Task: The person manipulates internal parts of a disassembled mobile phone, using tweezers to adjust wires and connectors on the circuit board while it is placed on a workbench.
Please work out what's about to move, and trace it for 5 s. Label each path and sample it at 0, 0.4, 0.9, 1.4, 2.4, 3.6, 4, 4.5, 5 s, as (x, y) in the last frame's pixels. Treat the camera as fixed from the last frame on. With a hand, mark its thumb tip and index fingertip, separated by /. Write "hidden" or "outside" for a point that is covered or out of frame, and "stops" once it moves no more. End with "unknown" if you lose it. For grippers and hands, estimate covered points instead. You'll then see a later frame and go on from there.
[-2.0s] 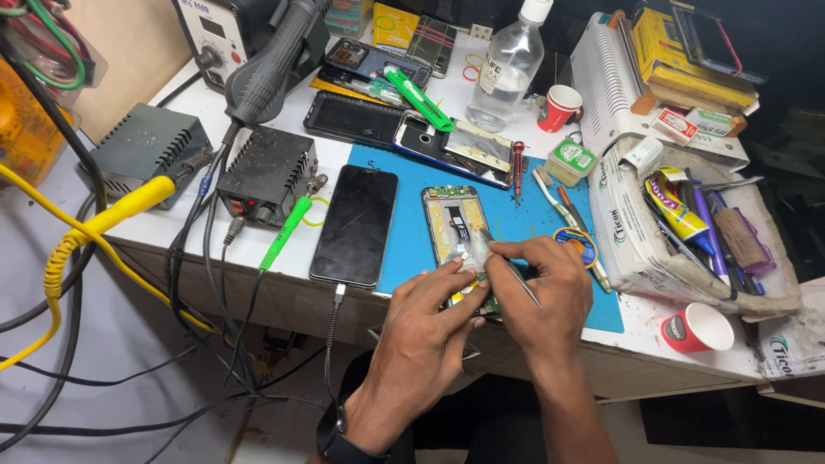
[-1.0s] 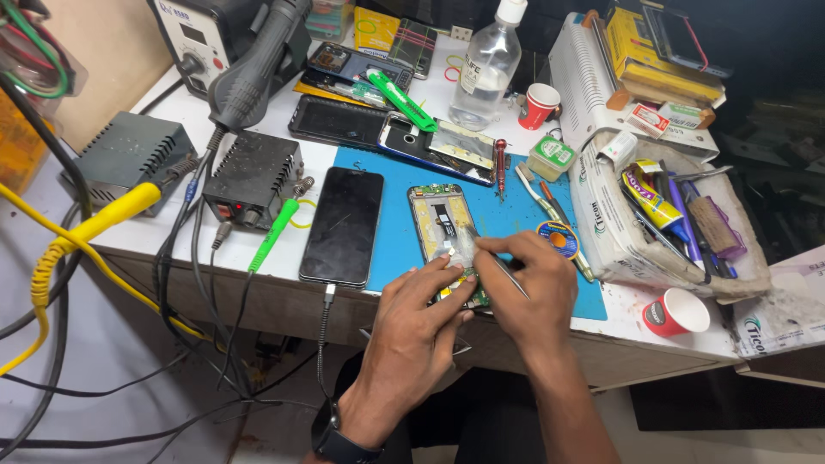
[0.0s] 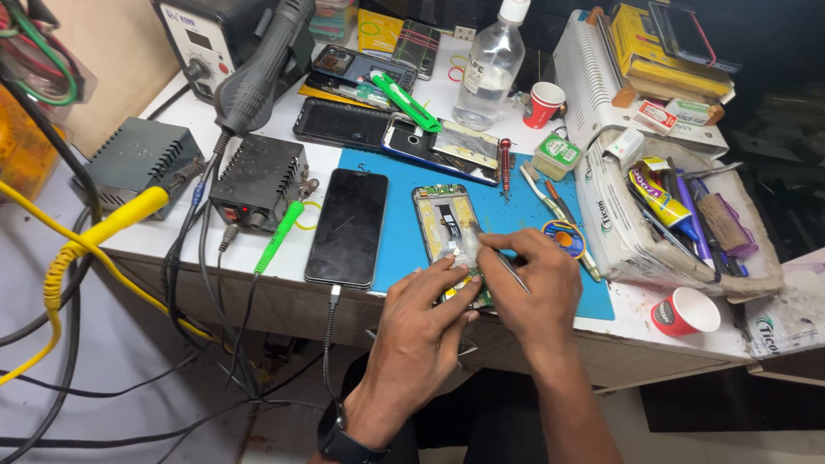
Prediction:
metal tweezers: (500, 259) (510, 272) (503, 255) (510, 273) (510, 274) (504, 265) (506, 274) (499, 256) (505, 275)

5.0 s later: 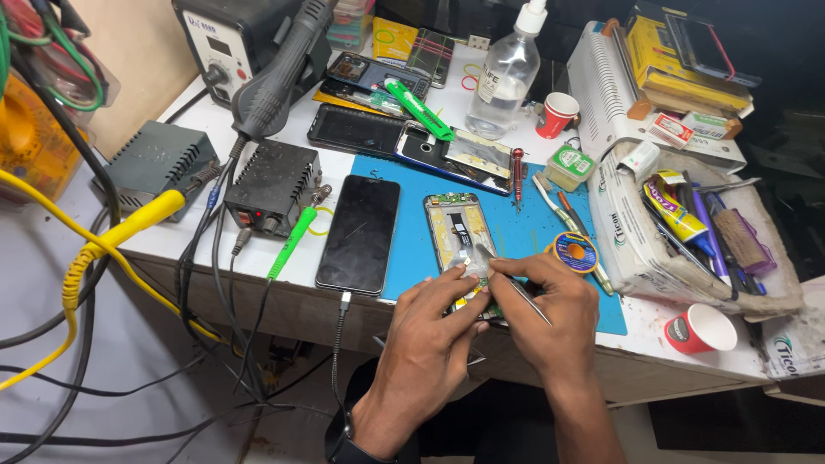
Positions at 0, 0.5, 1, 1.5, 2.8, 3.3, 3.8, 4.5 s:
metal tweezers: (514, 285) (508, 263) (516, 278) (513, 268) (507, 259) (521, 263) (545, 261) (551, 260)
left hand: (483, 326)/(489, 293) (480, 326)/(490, 292) (483, 326)/(492, 293) (480, 323)/(490, 291) (484, 327)/(492, 294) (485, 328)/(492, 296) (471, 253)/(475, 239) (465, 218)/(464, 219)
right hand: (497, 272)/(497, 255) (498, 263)/(500, 248) (499, 264)/(499, 248) (501, 260)/(506, 247) (496, 257)/(496, 242) (505, 252)/(506, 235) (522, 251)/(524, 239) (528, 250)/(529, 238)

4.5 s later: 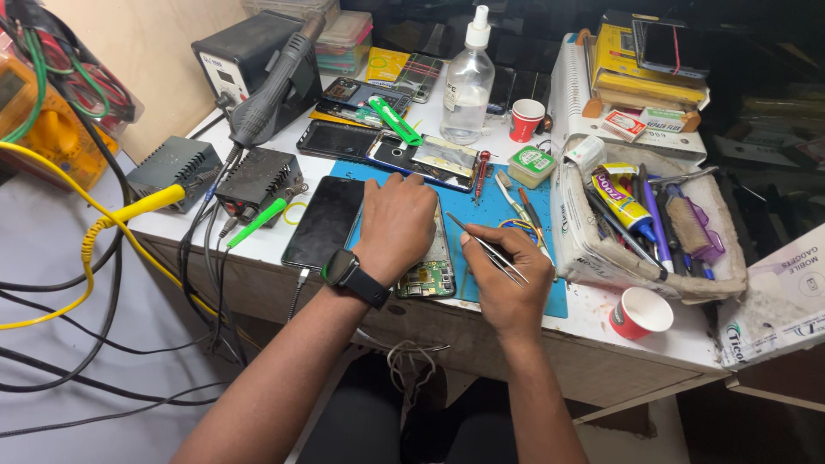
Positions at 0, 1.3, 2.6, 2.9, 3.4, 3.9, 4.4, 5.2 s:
metal tweezers: (489, 249) (504, 252) (532, 250) (483, 263) (462, 262) stops
left hand: (421, 214)/(421, 215) (433, 223)/(439, 212) (454, 195)/(454, 187) (448, 288)/(437, 262) (435, 289)/(429, 254) (435, 304)/(425, 253) stops
right hand: (466, 239)/(469, 228) (482, 241)/(486, 231) (519, 239)/(525, 231) (468, 251)/(469, 237) (448, 254)/(450, 239) (446, 250)/(448, 235) (440, 251)/(444, 236) (441, 255)/(445, 241)

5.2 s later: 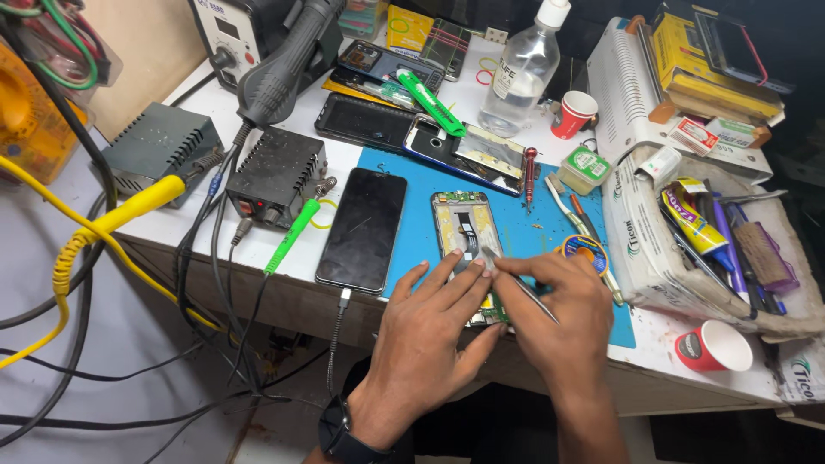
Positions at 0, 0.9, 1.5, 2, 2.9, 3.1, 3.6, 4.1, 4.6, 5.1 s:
metal tweezers: (521, 284) (520, 274) (518, 276) (519, 278) (520, 277) (516, 264) (516, 275) (517, 264) (522, 279) (525, 282)
right hand: (502, 276)/(506, 260) (502, 260)/(503, 242) (501, 263)/(504, 247) (503, 265)/(507, 249) (504, 264)/(507, 249) (505, 261)/(508, 247) (500, 261)/(504, 245) (506, 258)/(509, 243) (503, 265)/(504, 249) (509, 274)/(511, 257)

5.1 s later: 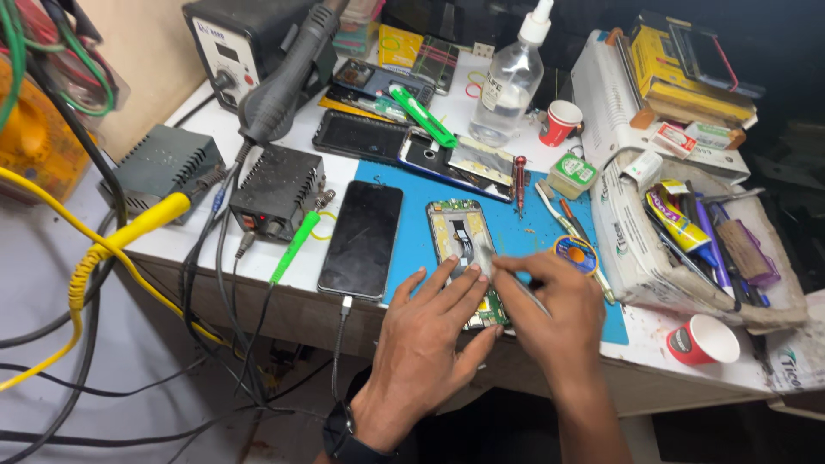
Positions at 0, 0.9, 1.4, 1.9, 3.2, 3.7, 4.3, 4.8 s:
metal tweezers: (517, 282) (512, 281) (505, 264) (516, 276) (234, 366) (411, 295) (532, 304) (524, 288)
left hand: (493, 334)/(482, 278) (494, 332)/(483, 279) (495, 332)/(483, 281) (497, 333)/(485, 281) (246, 390)/(240, 367) (393, 347)/(377, 302) (508, 368)/(492, 305) (505, 358)/(488, 297)
right hand: (501, 275)/(503, 259) (498, 275)/(498, 258) (494, 263)/(495, 249) (499, 265)/(499, 249) (224, 373)/(226, 363) (393, 290)/(396, 284) (509, 290)/(518, 273) (507, 278)/(515, 267)

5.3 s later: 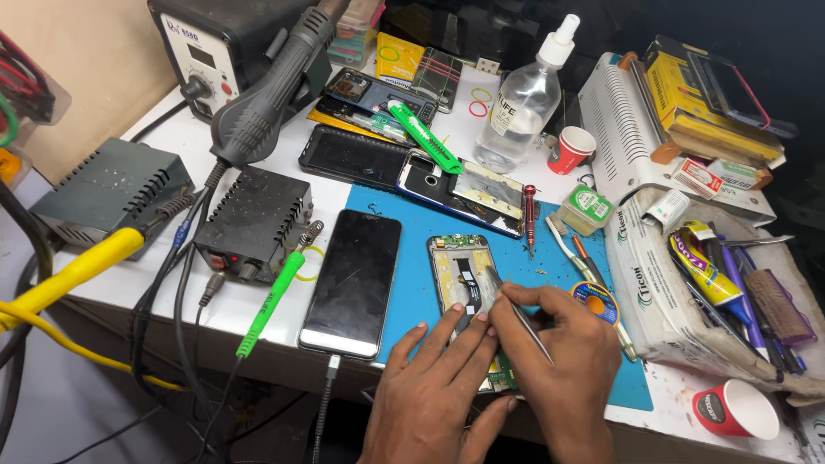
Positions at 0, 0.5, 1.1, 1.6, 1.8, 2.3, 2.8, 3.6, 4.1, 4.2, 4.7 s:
metal tweezers: (520, 314) (512, 318) (520, 335) (527, 333) (514, 313) (525, 340) (524, 330) (520, 326) stops
right hand: (506, 309)/(516, 299) (488, 301)/(506, 296) (501, 319)/(511, 305) (505, 325)/(514, 307) (499, 311)/(508, 294) (504, 326)/(511, 307) (507, 329)/(513, 310) (497, 313)/(507, 297) (500, 318)/(507, 302) (495, 312)/(503, 295) (500, 321)/(508, 305)

